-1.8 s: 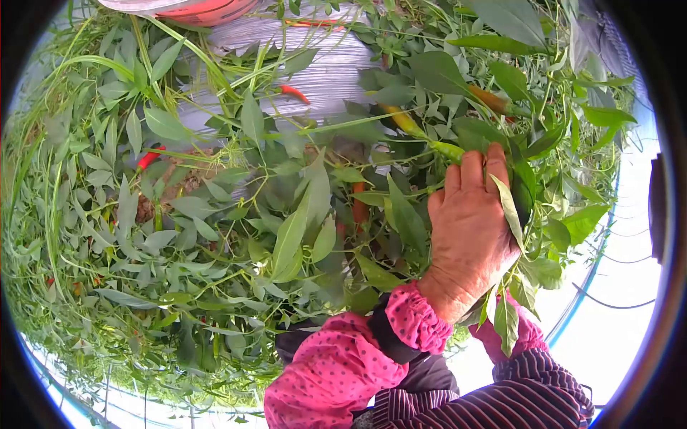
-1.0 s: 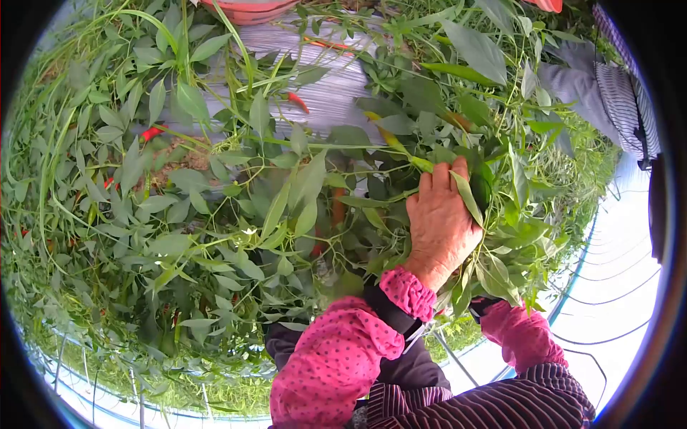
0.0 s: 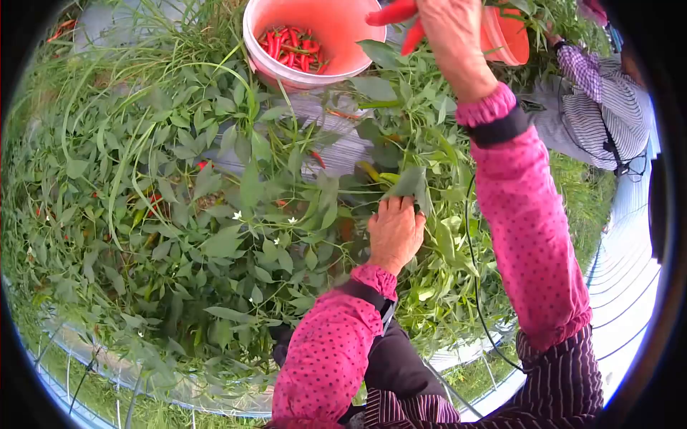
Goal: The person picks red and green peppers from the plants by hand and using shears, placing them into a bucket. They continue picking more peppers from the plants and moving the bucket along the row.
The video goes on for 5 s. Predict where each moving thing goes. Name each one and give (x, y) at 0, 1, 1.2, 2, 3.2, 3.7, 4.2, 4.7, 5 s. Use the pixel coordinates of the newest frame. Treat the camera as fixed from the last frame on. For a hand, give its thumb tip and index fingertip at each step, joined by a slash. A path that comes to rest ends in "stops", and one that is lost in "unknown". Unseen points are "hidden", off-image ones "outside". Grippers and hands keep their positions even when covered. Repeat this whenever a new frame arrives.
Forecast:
pair of red peppers: hidden (313, 255) (313, 255) (293, 269) (296, 277) (297, 276) (288, 292) (265, 328) (310, 64)
left hand: (414, 210)/(405, 192) (343, 335)/(338, 319) (289, 280)/(290, 278) (323, 292)/(323, 287) (334, 267)/(332, 261) (328, 257)/(326, 254) (271, 290)/(268, 287) (244, 292)/(253, 279) (236, 320)/(240, 315)
right hand: outside (343, 309)/(337, 301) (357, 315)/(351, 309) (378, 308)/(375, 300) (383, 296)/(380, 290) (381, 291)/(378, 285) (358, 287)/(355, 275) (276, 336)/(276, 333) (316, 49)/(304, 83)

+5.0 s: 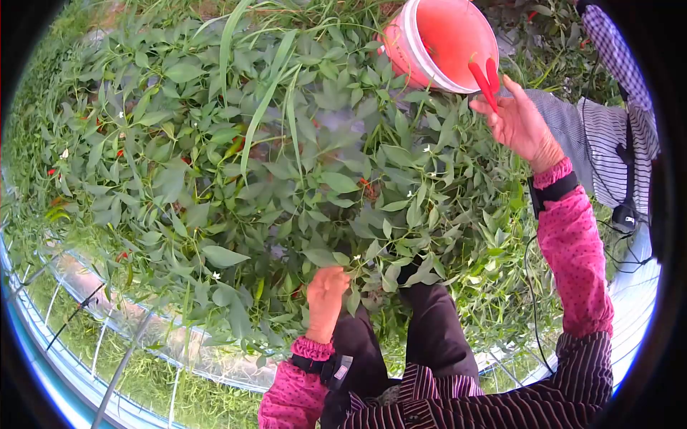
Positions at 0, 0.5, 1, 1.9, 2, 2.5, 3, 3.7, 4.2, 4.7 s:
long red pepper: hidden (348, 123) (357, 136) (372, 159) (373, 161) (469, 158) hidden hidden hidden (378, 293)
red pepper: hidden hidden hidden hidden hidden hidden hidden hidden (275, 263) (321, 270)
left hand: (343, 275)/(343, 271) (342, 309)/(341, 307) (340, 310)/(340, 306) (345, 308)/(344, 300) (334, 299)/(330, 288) (283, 327)/(276, 325) (274, 294)/(272, 282) (277, 270)/(272, 262) (281, 267)/(278, 263) (330, 280)/(322, 272)
right hand: (500, 77)/(480, 94) (331, 115)/(330, 119) (315, 126)/(315, 123) (354, 164)/(356, 165) (354, 165)/(357, 167) (418, 155)/(429, 164) (403, 222)/(408, 229) (403, 226)/(409, 232) (402, 223)/(409, 226) (356, 270)/(357, 260)

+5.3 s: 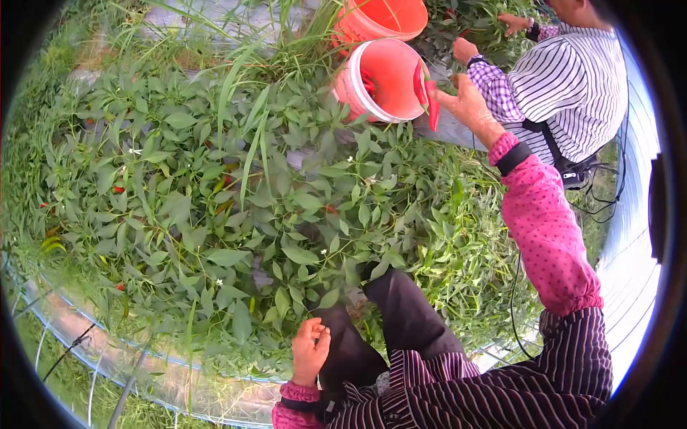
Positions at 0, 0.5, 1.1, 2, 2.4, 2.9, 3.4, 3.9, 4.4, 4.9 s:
left hand: (327, 331)/(320, 321) (308, 355)/(304, 350) (312, 377)/(312, 372) (196, 367)/(195, 364) (155, 297)/(153, 291) (182, 304)/(167, 290) (169, 306)/(168, 298) (190, 331)/(182, 323) (172, 331)/(174, 321) (179, 331)/(180, 319)
right hand: (435, 91)/(450, 79) (444, 269)/(443, 267) (455, 254)/(453, 255) (335, 278)/(336, 279) (136, 321)/(136, 317) (127, 309)/(127, 304) (136, 278)/(144, 282) (148, 314)/(141, 313) (172, 321)/(160, 319) (168, 324)/(154, 320)

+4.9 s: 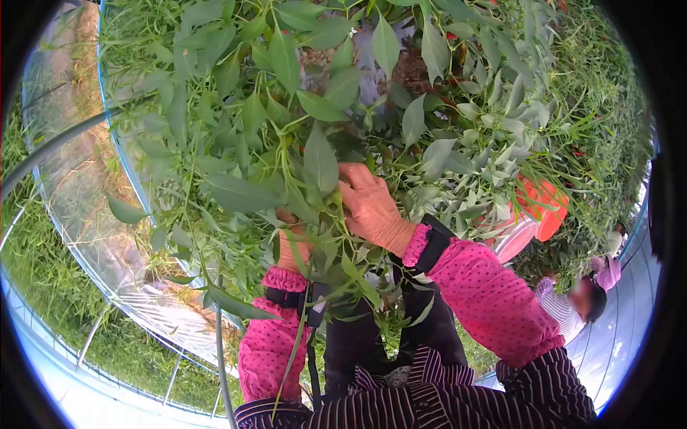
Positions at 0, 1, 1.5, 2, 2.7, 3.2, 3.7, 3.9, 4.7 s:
bunch of red peppers: hidden hidden hidden (272, 239) (301, 321) (279, 333) (287, 254) (290, 231) (264, 308)
left hand: (300, 210)/(314, 197) (276, 218)/(269, 210) (314, 283)/(299, 266) (279, 265)/(276, 256) (299, 280)/(295, 279) (270, 293)/(269, 285) (274, 208)/(270, 200) (279, 200)/(277, 187) (235, 261)/(260, 252)
right hand: (342, 208)/(330, 179) (301, 266)/(305, 250) (277, 260)/(268, 257) (326, 267)/(318, 262) (326, 276)/(313, 268) (338, 259)/(314, 257) (333, 260)/(310, 259) (330, 261)/(309, 258) (316, 263)/(299, 241)

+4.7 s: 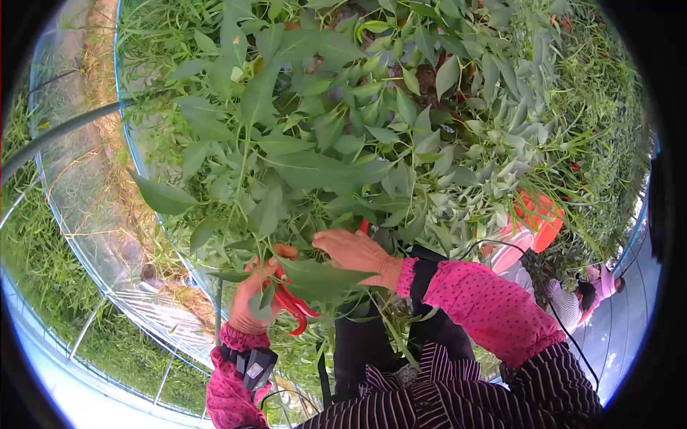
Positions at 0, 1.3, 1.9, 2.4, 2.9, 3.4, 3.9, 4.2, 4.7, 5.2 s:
bunch of red peppers: (292, 304) (513, 306) (489, 295) (478, 270) (494, 254) (498, 252) (509, 248) (538, 243) (544, 281) (532, 267)
red pepper: hidden (316, 32) (316, 32) (321, 39) (327, 45) (332, 51) outside (573, 152) (555, 265) (532, 267)
left hand: (263, 257)/(286, 249) (515, 293)/(511, 285) (390, 53)/(384, 49) (315, 42)/(312, 41) (296, 55)/(289, 48) (306, 43)/(301, 35) (364, 1)/(352, 11) (556, 168)/(528, 161) (552, 275)/(537, 260) (533, 262)/(525, 254)
right hand: (334, 262)/(319, 241) (504, 311)/(497, 295) (483, 306)/(479, 296) (469, 284)/(470, 275) (481, 266)/(484, 261) (488, 262)/(488, 260) (505, 254)/(500, 253) (538, 247)/(531, 239) (546, 283)/(543, 275) (529, 272)/(530, 274)

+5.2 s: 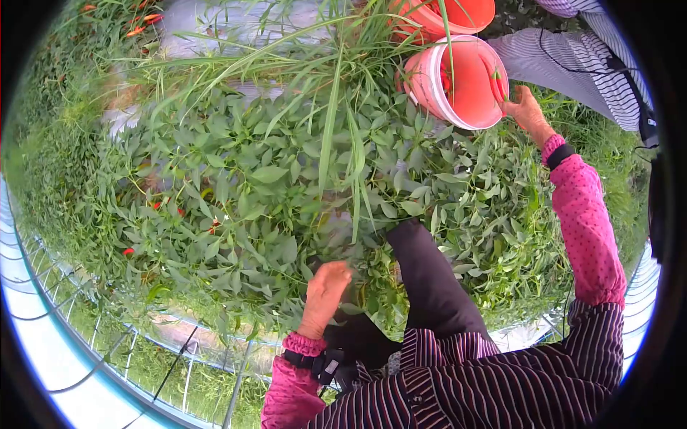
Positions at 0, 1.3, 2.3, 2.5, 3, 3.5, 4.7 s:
left hand: (346, 275)/(343, 266) (256, 197)/(261, 187) (221, 193)/(215, 184) (188, 208)/(175, 194) (178, 226)/(167, 212) (174, 226)/(167, 215) (178, 251)/(172, 243)
right hand: (501, 102)/(514, 87) (352, 250)/(354, 242) (304, 183)/(301, 163) (304, 176)/(301, 158) (203, 196)/(206, 192) (222, 200)/(227, 199) (181, 210)/(184, 208)

